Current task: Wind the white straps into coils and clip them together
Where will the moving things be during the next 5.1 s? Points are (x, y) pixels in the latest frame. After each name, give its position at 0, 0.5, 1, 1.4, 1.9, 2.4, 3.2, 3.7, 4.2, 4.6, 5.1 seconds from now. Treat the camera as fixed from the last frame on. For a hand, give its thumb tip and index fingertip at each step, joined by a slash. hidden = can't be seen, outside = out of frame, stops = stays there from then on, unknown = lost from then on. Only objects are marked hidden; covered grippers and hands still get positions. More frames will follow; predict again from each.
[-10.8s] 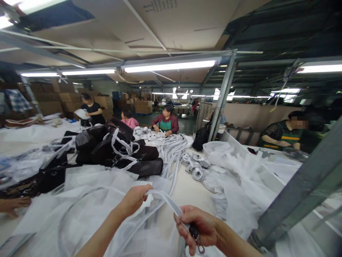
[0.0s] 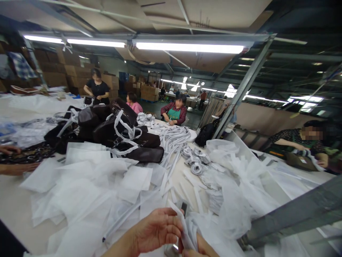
white wrapped strap with clip: (183, 228) (170, 252) outside (162, 256) (156, 249) (153, 253) outside outside (55, 256) (90, 199) (88, 187)
small white foam sheet: (152, 206) (152, 206) (152, 206) (152, 206) (152, 206) (152, 206) (152, 206) (149, 206) (144, 186) (146, 145) (155, 151)
left hand: (173, 221)/(184, 218) (166, 251)/(168, 241) outside outside outside/(159, 254) (152, 252)/(156, 254) (156, 250)/outside unknown

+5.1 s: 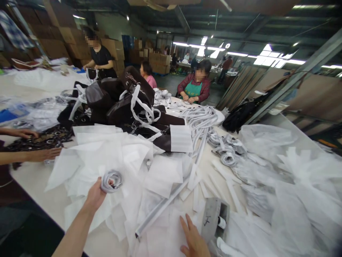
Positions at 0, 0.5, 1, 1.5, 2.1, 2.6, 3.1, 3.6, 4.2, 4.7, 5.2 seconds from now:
white wrapped strap with clip: (112, 181) (106, 186) (119, 149) (91, 190) outside outside outside (167, 244) (166, 238) outside outside
white foam sheet: (176, 236) (173, 235) (143, 154) (141, 160) stops
narrow white foam strip: hidden hidden hidden hidden hidden hidden (208, 224) (192, 229) (198, 220) outside outside
left hand: (103, 179)/(108, 178) (93, 184)/(99, 181) (112, 146)/(116, 146) (78, 191)/(80, 190) (172, 234)/(179, 237) unknown
right hand: (187, 253)/(179, 221) (191, 237)/(184, 231) (161, 170)/(165, 160) (161, 227)/(147, 209) outside/(176, 221) outside (195, 254)/(190, 228) (191, 217)/(193, 213) (206, 236)/(202, 221) outside outside

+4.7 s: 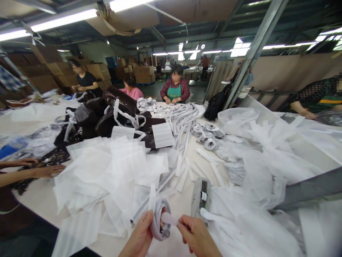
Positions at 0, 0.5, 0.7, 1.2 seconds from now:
white wrapped strap with clip: (161, 218) (171, 240) (171, 245) (176, 227)
narrow white foam strip: (170, 219) (170, 216) (173, 218) (179, 203)
left hand: (152, 210)/(162, 212) (171, 224)/(173, 233) (176, 224)/(171, 237) (181, 222)/(180, 220)
right hand: (179, 223)/(179, 234) (173, 242)/(170, 251) (172, 247)/(168, 247) (176, 219)/(179, 226)

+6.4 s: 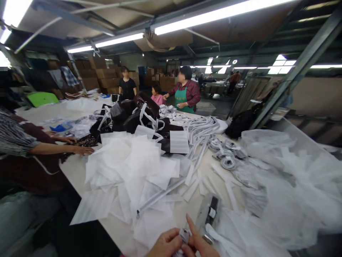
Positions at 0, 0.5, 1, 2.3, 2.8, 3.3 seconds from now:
white wrapped strap with clip: (183, 241) (186, 242) (189, 240) (194, 240) (194, 243) (193, 255)
narrow white foam strip: (184, 235) (188, 233) (190, 235) (196, 242) (195, 239) (190, 242)
left hand: (184, 239)/(192, 243) (189, 238)/(193, 240) (190, 243)/(193, 241) (198, 256)/outside outside unknown

